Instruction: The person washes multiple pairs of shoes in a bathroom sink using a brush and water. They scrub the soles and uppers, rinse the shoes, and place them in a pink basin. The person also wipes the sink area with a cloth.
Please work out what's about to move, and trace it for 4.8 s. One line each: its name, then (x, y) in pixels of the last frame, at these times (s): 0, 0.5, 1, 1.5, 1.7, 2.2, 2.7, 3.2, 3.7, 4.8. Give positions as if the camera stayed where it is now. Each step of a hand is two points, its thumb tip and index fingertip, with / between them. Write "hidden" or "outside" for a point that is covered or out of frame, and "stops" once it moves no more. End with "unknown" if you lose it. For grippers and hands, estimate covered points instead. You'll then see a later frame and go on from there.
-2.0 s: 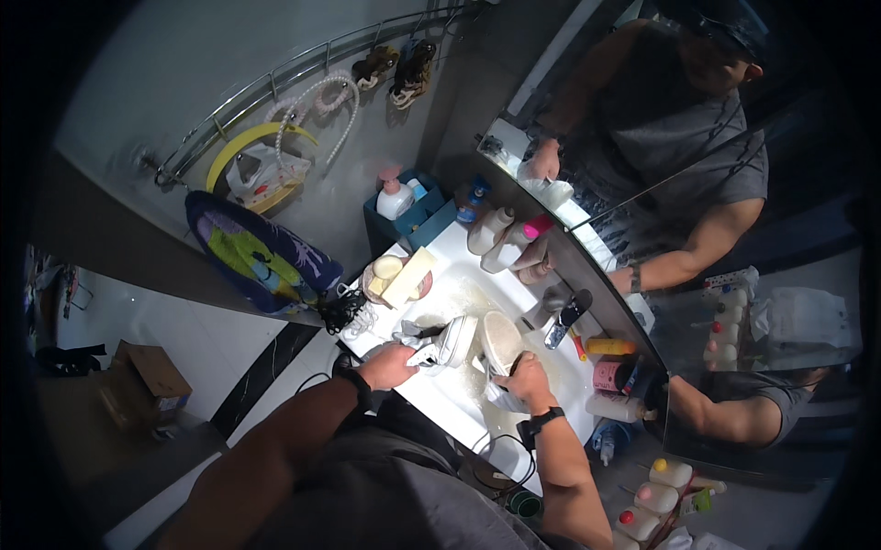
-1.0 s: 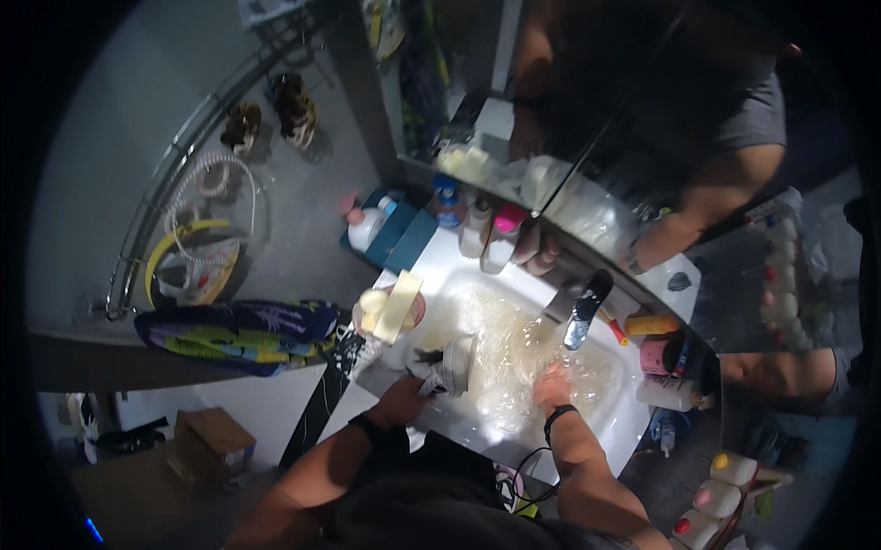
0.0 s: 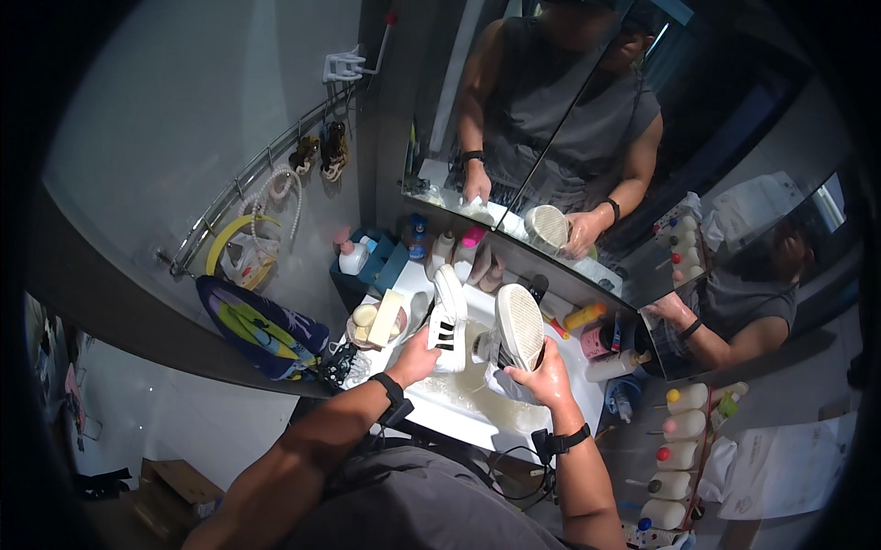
white sneaker with black stripes: (447, 320) (463, 306) (440, 320) (424, 335) (423, 343) (420, 339) (437, 345) (448, 351) (449, 353) (427, 352)
white sneaker with black stripes: (516, 338) (497, 338) (457, 349) (441, 371) (440, 380) (437, 377) (453, 379) (463, 383) (461, 386) (441, 385)
left hand: (439, 350)/(444, 331) (457, 351)/(465, 335) (446, 375)/(447, 346) (429, 400)/(427, 369) (432, 406)/(429, 377) (427, 406)/(429, 375) (436, 403)/(437, 373) (440, 405)/(440, 375) (439, 407)/(439, 375) (426, 408)/(422, 374)
right hand: (508, 372)/(538, 339) (498, 358)/(503, 331) (455, 374)/(458, 341) (475, 389)/(476, 381) (474, 386)/(474, 384) (476, 377)/(479, 373) (509, 396)/(513, 392) (507, 424)/(515, 428) (505, 424)/(510, 427) (495, 415)/(497, 416)

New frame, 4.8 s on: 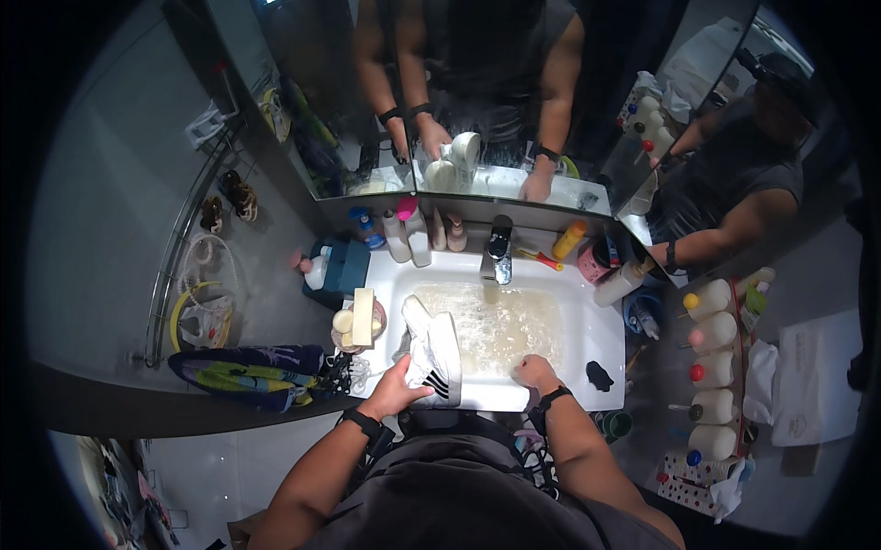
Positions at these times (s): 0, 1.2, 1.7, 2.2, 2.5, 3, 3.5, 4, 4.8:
white sneaker with black stripes: (416, 334) (403, 337) (404, 346) (404, 339) (434, 323) (488, 307) (583, 348) (596, 356) (596, 362)
white sneaker with black stripes: (440, 362) (427, 368) (429, 369) (430, 367) (460, 352) (522, 345) (613, 384) (623, 392) (619, 389)
small black cloth: (599, 375) (599, 375) (599, 375) (599, 375) (599, 375) (606, 359) (636, 402) hidden hidden
left hand: (432, 390)/(420, 357) (425, 391)/(422, 367) (434, 401)/(418, 376) (428, 400)/(418, 370) (443, 379)/(439, 355) (500, 363)/(492, 351) (596, 388)/(592, 377) (609, 402)/(606, 379) (479, 348)/(459, 355)
right hand: (517, 370)/(522, 370) (496, 335)/(495, 330) (491, 324)/(492, 327) (487, 327)/(489, 329) (523, 332)/(524, 327) (599, 368)/(611, 360) (635, 395)/(639, 394) (615, 409)/(615, 407) (628, 393)/(636, 392)

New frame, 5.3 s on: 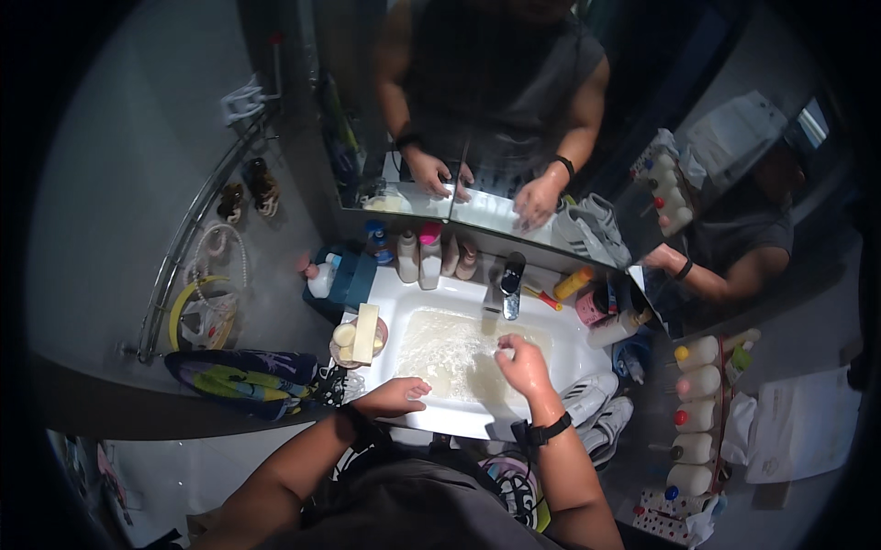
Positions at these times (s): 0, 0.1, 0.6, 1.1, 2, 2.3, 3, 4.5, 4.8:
purple, green and blue patterned towel: (248, 382) (248, 382) (248, 382) (248, 382) (255, 389) (235, 416) (243, 436) (245, 432) (247, 423)
left hand: (421, 408)/(427, 391) (414, 408)/(418, 394) (379, 419)/(383, 405) (302, 406)/(302, 403) (289, 460)/(292, 462) (312, 462)/(309, 447) (314, 457)/(316, 437) (285, 422)/(299, 421) (272, 419)/(290, 408)
right hand: (500, 354)/(503, 341) (510, 325)/(513, 317) (470, 368)/(473, 351) (403, 404)/(404, 390) (305, 413)/(311, 413) (295, 464)/(299, 467) (297, 448)/(296, 441) (298, 440)/(289, 439) (303, 428)/(293, 442)

